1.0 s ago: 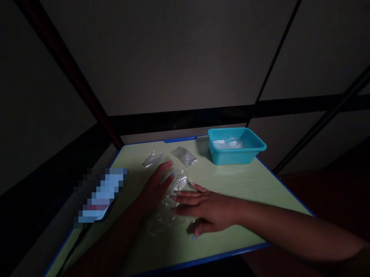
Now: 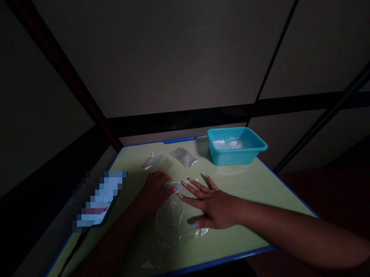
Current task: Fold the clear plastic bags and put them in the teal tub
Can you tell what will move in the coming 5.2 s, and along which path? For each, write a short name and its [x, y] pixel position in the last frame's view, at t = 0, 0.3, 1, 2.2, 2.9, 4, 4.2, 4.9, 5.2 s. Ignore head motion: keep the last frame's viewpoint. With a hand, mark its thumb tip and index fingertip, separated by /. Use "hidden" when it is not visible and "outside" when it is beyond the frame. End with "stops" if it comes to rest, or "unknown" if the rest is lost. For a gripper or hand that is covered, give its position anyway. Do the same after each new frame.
large clear plastic bag: [172, 215] [173, 216] [171, 218] [183, 205] [183, 211] [179, 212] stops
left hand: [173, 189]/[171, 184] [173, 191]/[171, 187] [167, 188]/[159, 192] [189, 212]/[187, 181] [180, 201]/[174, 178] [164, 193]/[168, 177] [162, 197]/[170, 186] [164, 191]/[164, 189] [165, 192]/[161, 192]

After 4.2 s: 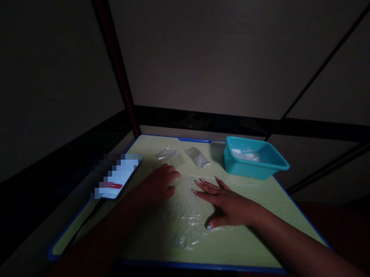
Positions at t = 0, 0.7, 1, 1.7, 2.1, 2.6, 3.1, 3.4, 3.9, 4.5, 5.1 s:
large clear plastic bag: [185, 208] [187, 208] [185, 208] [184, 208] [185, 206] [186, 208] [189, 204] [189, 202] [191, 196] [193, 187] [192, 190]
left hand: [172, 189]/[181, 180] [175, 184]/[175, 183] [175, 185]/[171, 184] [173, 174]/[171, 177] [173, 170]/[171, 175] [178, 178]/[175, 182] [181, 192]/[178, 169] [181, 185]/[179, 164] [181, 190]/[179, 170] [189, 201]/[189, 197] [191, 204]/[194, 191]

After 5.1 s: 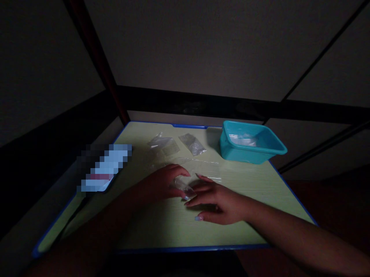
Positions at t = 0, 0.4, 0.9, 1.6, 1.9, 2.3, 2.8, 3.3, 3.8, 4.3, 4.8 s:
large clear plastic bag: [187, 178] [188, 177] [188, 173] [185, 174] [181, 174] [186, 182] [186, 186] [179, 179] [180, 181] [177, 181] [177, 183]
left hand: [186, 192]/[189, 179] [183, 179]/[181, 185] [186, 184]/[187, 187] [190, 193]/[186, 198] [188, 194]/[183, 199] [184, 183]/[182, 187] [182, 178]/[183, 177] [171, 161]/[173, 158] [180, 172]/[177, 150] [171, 169]/[166, 151] [172, 163]/[166, 142]
right hand: [199, 222]/[186, 210] [200, 203]/[194, 189] [200, 193]/[188, 184] [196, 204]/[184, 183] [194, 219]/[182, 184] [199, 195]/[190, 172] [199, 189]/[191, 168] [199, 233]/[179, 196] [200, 233]/[179, 198] [205, 243]/[180, 202] [205, 239]/[181, 202]

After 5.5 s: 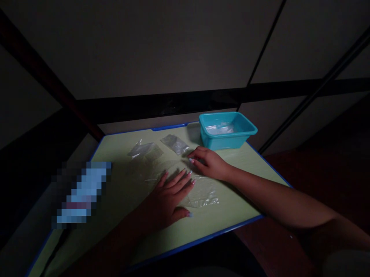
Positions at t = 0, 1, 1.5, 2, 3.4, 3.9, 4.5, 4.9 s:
left hand: [190, 214]/[195, 184] [180, 228]/[187, 217] [178, 223]/[190, 202] [178, 203]/[188, 197] unknown
right hand: [191, 161]/[188, 160] [199, 146]/[194, 147] [198, 148]/[194, 150] [192, 204]/[191, 187] [200, 177]/[203, 179] [206, 169]/[200, 169] [199, 169]/[197, 168] [203, 174]/[201, 174]

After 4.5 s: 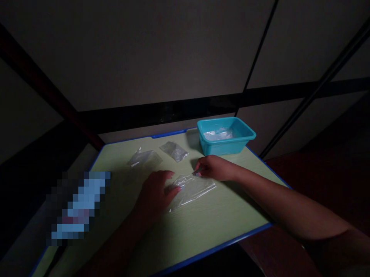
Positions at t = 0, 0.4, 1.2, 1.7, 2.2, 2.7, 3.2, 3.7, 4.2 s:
left hand: [176, 186]/[173, 176] [181, 188]/[180, 176] [176, 185]/[178, 183] [173, 182]/[176, 177] [172, 180]/[173, 173] [172, 189]/[168, 191] [174, 189]/[171, 184] [164, 188]/[158, 197] [164, 188]/[161, 196]
right hand: [199, 176]/[197, 175] [203, 182]/[200, 181] [204, 176]/[198, 174] [201, 172]/[197, 166] [202, 174]/[195, 163] [203, 171]/[200, 164] [203, 169]/[203, 167] [205, 171]/[206, 170] [202, 172]/[199, 165]

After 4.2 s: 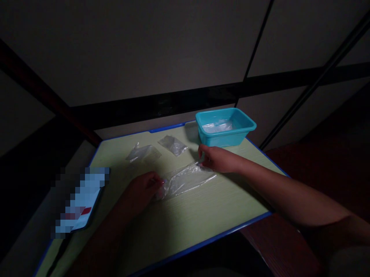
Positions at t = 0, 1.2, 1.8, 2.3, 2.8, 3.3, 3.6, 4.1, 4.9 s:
large clear plastic bag: [183, 182] [171, 187] [167, 186] [176, 184] [164, 185] [172, 182] [160, 183] [177, 181] [164, 183]
left hand: [163, 181]/[161, 189] [151, 191]/[142, 195] [212, 231]/[203, 182] [170, 187]/[154, 168] [201, 215]/[192, 177] [158, 178]/[145, 163] [194, 200]/[186, 169] [172, 186]/[164, 168] [198, 204]/[190, 173]
right hand: [202, 165]/[199, 158] [188, 198]/[175, 179] [191, 184]/[179, 168] [188, 182]/[180, 164] [192, 176]/[185, 158] [189, 176]/[183, 156] [188, 182]/[181, 162] stops

